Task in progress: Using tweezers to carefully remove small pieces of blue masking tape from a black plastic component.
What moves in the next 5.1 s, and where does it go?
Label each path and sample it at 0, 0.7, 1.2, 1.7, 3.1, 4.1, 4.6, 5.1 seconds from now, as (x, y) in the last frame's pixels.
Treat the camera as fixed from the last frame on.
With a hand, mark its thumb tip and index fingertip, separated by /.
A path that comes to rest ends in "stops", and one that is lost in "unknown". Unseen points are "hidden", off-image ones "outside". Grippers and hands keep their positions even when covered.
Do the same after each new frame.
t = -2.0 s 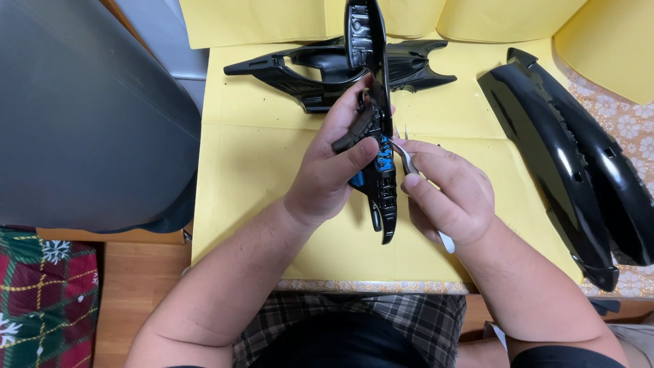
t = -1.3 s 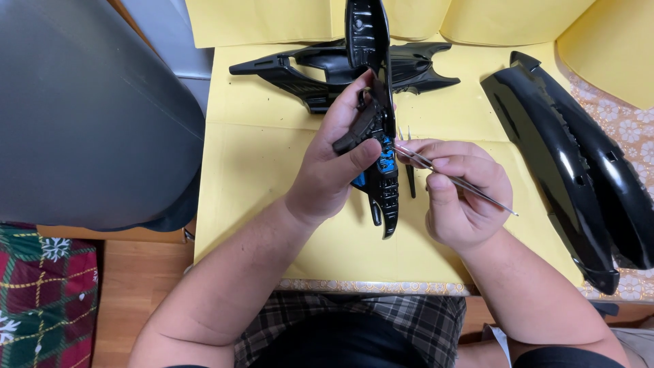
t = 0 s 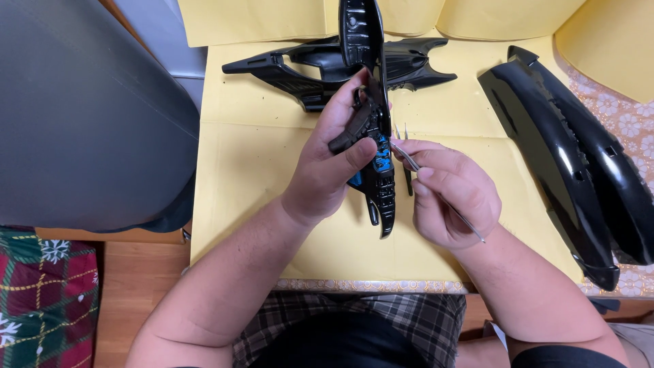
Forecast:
black forked plastic component: (376, 112) (375, 114) (369, 99) (333, 110) (370, 135) (361, 128) (360, 131) (357, 133)
silver curved tweezers: (439, 192) (442, 189) (493, 141) (405, 159) (532, 153) (446, 129) (441, 127) (438, 129)
left hand: (372, 143)/(371, 72) (371, 143)/(368, 72) (361, 133)/(358, 68) (364, 141)/(336, 81) (370, 122)/(383, 107) (367, 124)/(371, 97) (357, 116)/(366, 95) (358, 116)/(367, 97)
right hand: (421, 184)/(424, 174) (423, 180)/(427, 173) (482, 134)/(464, 138) (387, 151)/(398, 130) (558, 126)/(495, 142) (445, 134)/(442, 124) (435, 134)/(437, 120) (432, 141)/(434, 122)

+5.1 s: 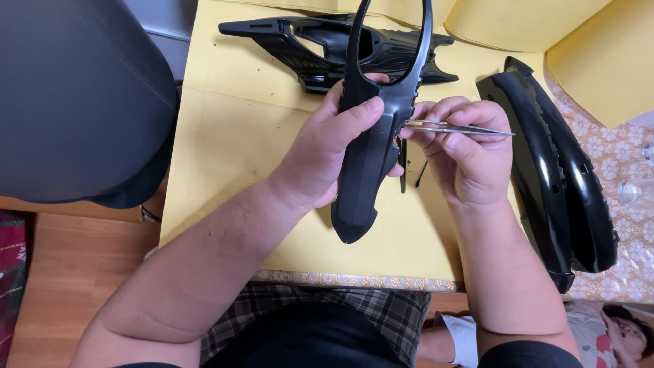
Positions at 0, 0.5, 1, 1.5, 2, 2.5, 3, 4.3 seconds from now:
left hand: (380, 104)/(386, 84) (380, 104)/(387, 86) (383, 110)/(389, 87) (386, 111)/(389, 89) (390, 118)/(391, 95) (391, 119)/(393, 95) (388, 113)/(390, 92) (387, 112)/(385, 88)
right hand: (450, 140)/(456, 121) (448, 138)/(454, 123) (449, 137)/(452, 123) (451, 135)/(455, 119) (445, 135)/(448, 123) (436, 144)/(438, 133) (447, 137)/(450, 122) (468, 121)/(456, 121)

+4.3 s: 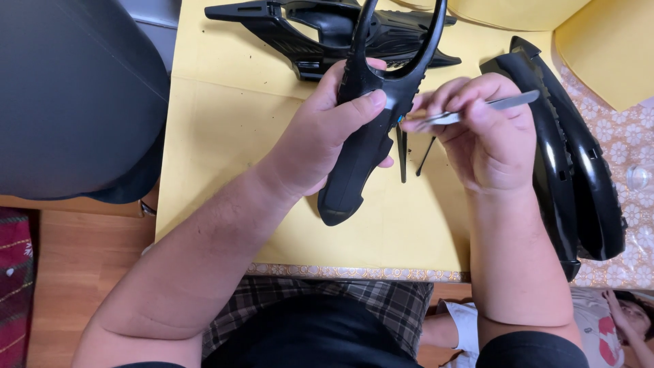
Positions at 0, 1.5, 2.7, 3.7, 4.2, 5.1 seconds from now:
black forked plastic component: (370, 114) (379, 109) (383, 112) (377, 112) (370, 109) (389, 113)
silver curved tweezers: (468, 112) hidden (422, 152) hidden hidden (418, 159)
left hand: (383, 99)/(382, 74) (389, 105)/(382, 73) (394, 112)/(384, 68) (381, 95)/(389, 71) (371, 82)/(401, 85) (398, 116)/(382, 66)
right hand: (470, 106)/(458, 107) (422, 130)/(410, 121) (415, 124)/(415, 127) (419, 132)/(414, 140) (427, 120)/(425, 126) (412, 121)/(418, 127)

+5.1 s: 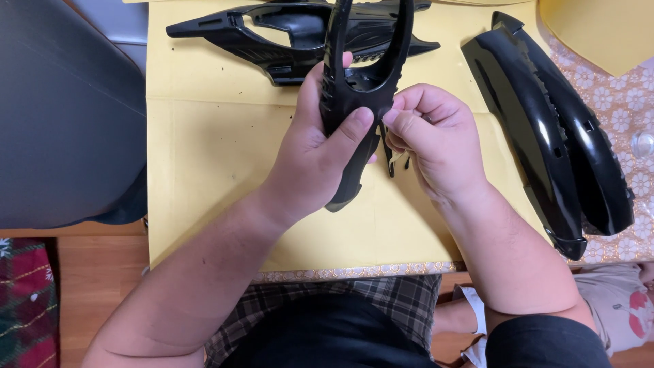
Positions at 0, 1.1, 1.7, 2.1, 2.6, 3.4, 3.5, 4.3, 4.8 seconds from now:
silver curved tweezers: (399, 153) (393, 157) (391, 159) (392, 158) (391, 158) (390, 158) (389, 157) (387, 162) (385, 163)
left hand: (367, 114)/(349, 62) (360, 103)/(350, 63) (365, 111)/(353, 65) (366, 109)/(353, 65) (364, 109)/(353, 64) stops

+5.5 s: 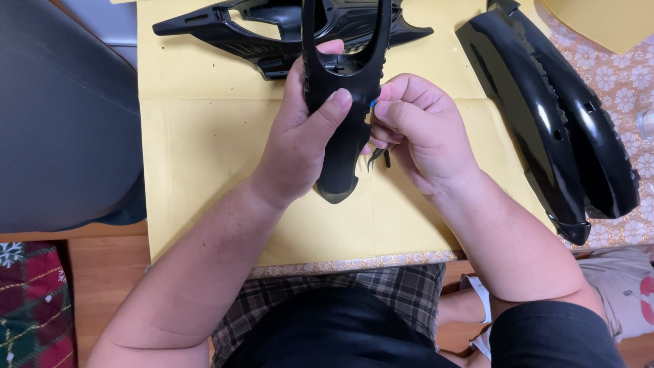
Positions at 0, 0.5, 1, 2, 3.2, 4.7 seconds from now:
black forked plastic component: (342, 97) (346, 98) (306, 87) (323, 98) stops
silver curved tweezers: (378, 152) (378, 151) (408, 135) (479, 97) (422, 87) (421, 88)
left hand: (347, 94)/(341, 52) (351, 95)/(342, 51) (291, 59)/(341, 61) (325, 69)/(334, 55) (319, 74)/(329, 52) (319, 75)/(329, 52)
right hand: (378, 104)/(379, 109) (378, 104)/(385, 109) (347, 113)/(330, 108) (525, 51)/(453, 78) (401, 85)/(399, 83) (399, 85)/(397, 83)

